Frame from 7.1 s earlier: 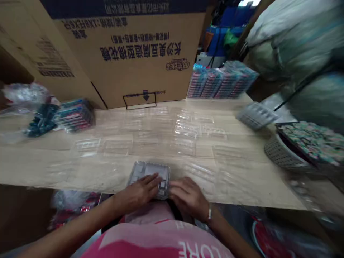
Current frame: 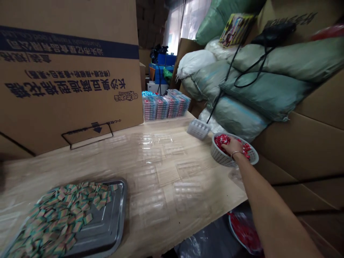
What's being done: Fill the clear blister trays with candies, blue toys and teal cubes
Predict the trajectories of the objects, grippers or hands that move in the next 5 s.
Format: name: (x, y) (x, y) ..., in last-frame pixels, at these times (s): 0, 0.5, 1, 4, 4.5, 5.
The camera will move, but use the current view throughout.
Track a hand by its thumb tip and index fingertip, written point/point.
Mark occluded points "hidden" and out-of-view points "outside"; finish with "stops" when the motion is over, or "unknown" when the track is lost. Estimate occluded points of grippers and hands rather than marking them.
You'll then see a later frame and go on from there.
handful of red sachets: (224, 143) (197, 146) (193, 150) (202, 151) (202, 151) (201, 148)
right hand: (222, 145)/(225, 139) (194, 148)/(192, 144) (197, 147)/(194, 145) (173, 144)/(171, 143) (158, 157)/(156, 156) (198, 155)/(200, 154)

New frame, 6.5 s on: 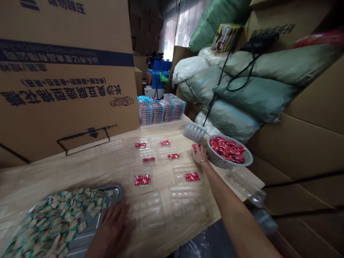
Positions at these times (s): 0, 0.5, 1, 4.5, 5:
metal tray of green-edged sachets: (62, 222) (62, 222) (62, 222) (62, 235) (60, 234)
handful of red sachets: (197, 149) (195, 154) (193, 161) (201, 163) (141, 183)
red sachet: hidden hidden (155, 208) (150, 225) (150, 225)
left hand: (126, 223)/(130, 208) (111, 234)/(117, 220) (138, 225)/(140, 206) outside outside

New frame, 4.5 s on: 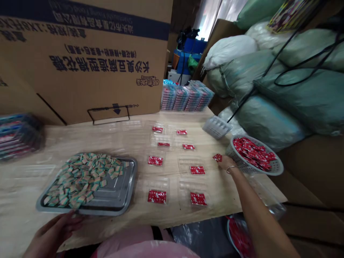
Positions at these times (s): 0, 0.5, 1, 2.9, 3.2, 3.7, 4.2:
metal tray of green-edged sachets: (89, 184) (87, 183) hidden (175, 162) stops
handful of red sachets: (218, 158) (156, 161) (209, 165) hidden hidden hidden hidden
red sachet: hidden hidden hidden (133, 140) (118, 163) stops
left hand: (75, 204)/(77, 214) (75, 204)/(71, 200) unknown
right hand: (221, 162)/(219, 163) (160, 164)/(157, 161) (201, 166)/(199, 161) (132, 143)/(129, 143) (118, 161)/(117, 161) (136, 146)/(135, 146) (114, 210)/(109, 203)

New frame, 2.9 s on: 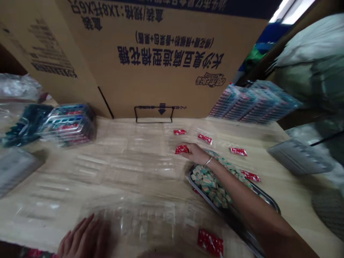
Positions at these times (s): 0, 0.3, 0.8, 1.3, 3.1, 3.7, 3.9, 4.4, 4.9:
red sachet: (182, 149) (164, 175) stops
bunch of red sachets: hidden hidden hidden hidden outside (168, 177) (172, 172) (179, 163) (186, 171)
red sachet: hidden hidden hidden hidden hidden (142, 156) (139, 138) (152, 134) (152, 134)
red sachet: hidden hidden hidden hidden hidden hidden hidden (167, 147) (142, 136)
right hand: (180, 154)/(176, 152) (164, 173)/(162, 172) (185, 158)/(181, 156) (163, 241)/(156, 228) outside (168, 180)/(167, 176) (174, 174)/(174, 174) (180, 165)/(178, 164) (185, 171)/(184, 172)

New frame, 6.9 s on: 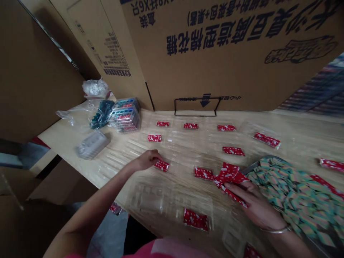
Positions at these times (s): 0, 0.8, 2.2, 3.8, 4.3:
red sachet: (332, 165) (332, 165) (332, 165) outside outside
bunch of red sachets: (231, 181) (217, 204) (211, 233) hidden hidden
red sachet: hidden (130, 156) (129, 169) hidden hidden
left hand: (157, 159)/(161, 160) (131, 154)/(129, 153) (147, 215)/(151, 213) unknown
right hand: (226, 184)/(222, 182) (209, 203)/(206, 205) (203, 236)/(196, 220) outside (330, 180)/(329, 173)

